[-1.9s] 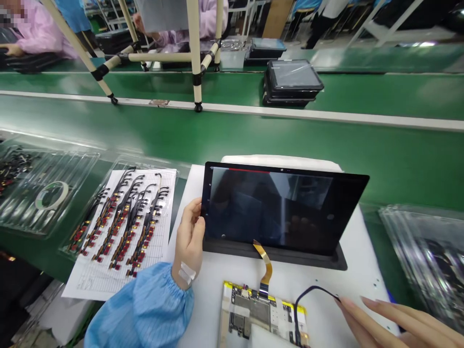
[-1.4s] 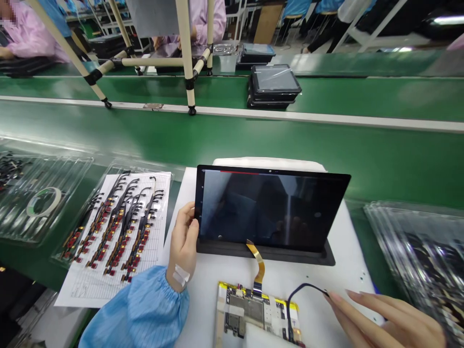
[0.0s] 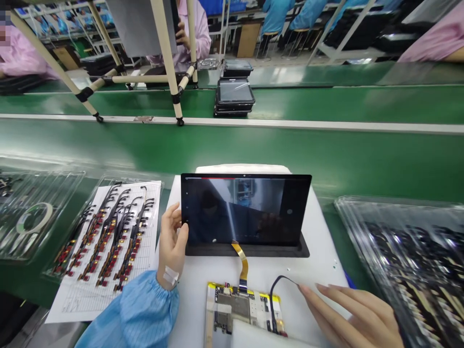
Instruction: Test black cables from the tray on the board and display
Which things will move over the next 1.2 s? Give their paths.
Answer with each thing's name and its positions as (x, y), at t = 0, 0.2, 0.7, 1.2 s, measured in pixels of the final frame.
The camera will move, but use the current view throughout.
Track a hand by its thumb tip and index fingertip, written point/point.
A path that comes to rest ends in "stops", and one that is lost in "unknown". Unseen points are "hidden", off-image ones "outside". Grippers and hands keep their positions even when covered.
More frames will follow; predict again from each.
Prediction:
left hand: (185, 221)/(178, 205) (184, 218)/(169, 197) (193, 211)/(170, 188) (192, 212)/(179, 190)
right hand: (311, 293)/(301, 287) (309, 294)/(300, 291) (311, 293)/(290, 286) (307, 287)/(290, 282)

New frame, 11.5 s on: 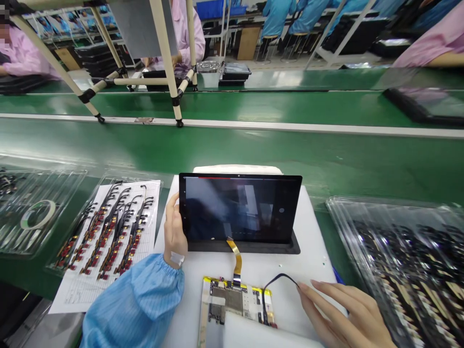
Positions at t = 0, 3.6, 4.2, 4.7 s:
right hand: (302, 285)/(302, 281) (306, 272)/(299, 271) (294, 268)/(286, 264) (278, 257)/(272, 258)

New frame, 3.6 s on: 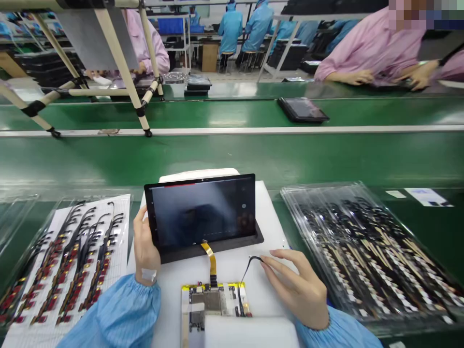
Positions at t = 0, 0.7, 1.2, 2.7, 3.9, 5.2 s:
black flex cable: (241, 280) (235, 275) (235, 275) (238, 278) (233, 282) (232, 282)
right hand: (268, 258)/(262, 259) (260, 257)/(253, 254) (246, 250)/(242, 252) (266, 275)/(257, 270) (261, 267)/(257, 264) (262, 268)/(258, 263)

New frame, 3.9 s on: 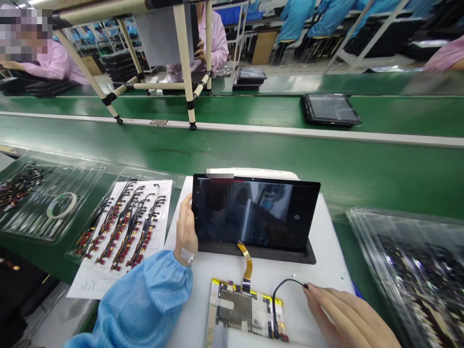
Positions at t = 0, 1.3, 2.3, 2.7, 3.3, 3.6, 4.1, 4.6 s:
right hand: (312, 292)/(316, 287) (313, 293)/(317, 287) (312, 292)/(319, 287) (310, 289)/(319, 286) (311, 291)/(320, 288) (312, 291)/(315, 286) (316, 296)/(307, 286) (315, 296)/(304, 288)

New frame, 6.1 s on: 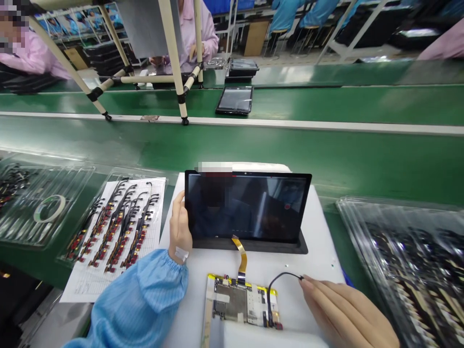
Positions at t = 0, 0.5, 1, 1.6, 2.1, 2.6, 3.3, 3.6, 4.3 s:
left hand: (182, 204)/(183, 188) (182, 203)/(186, 188) (182, 204)/(185, 187) (182, 205)/(185, 188) (182, 205)/(186, 188) (182, 205)/(186, 189) (182, 205)/(186, 189) (182, 204)/(186, 189) (221, 235)/(232, 224)
right hand: (308, 290)/(304, 281) (313, 293)/(307, 286) (305, 283)/(299, 277) (304, 279)/(299, 270) (303, 276)/(303, 271) (302, 276)/(305, 270) (306, 295)/(298, 287) (308, 293)/(303, 285) (295, 270)/(287, 268)

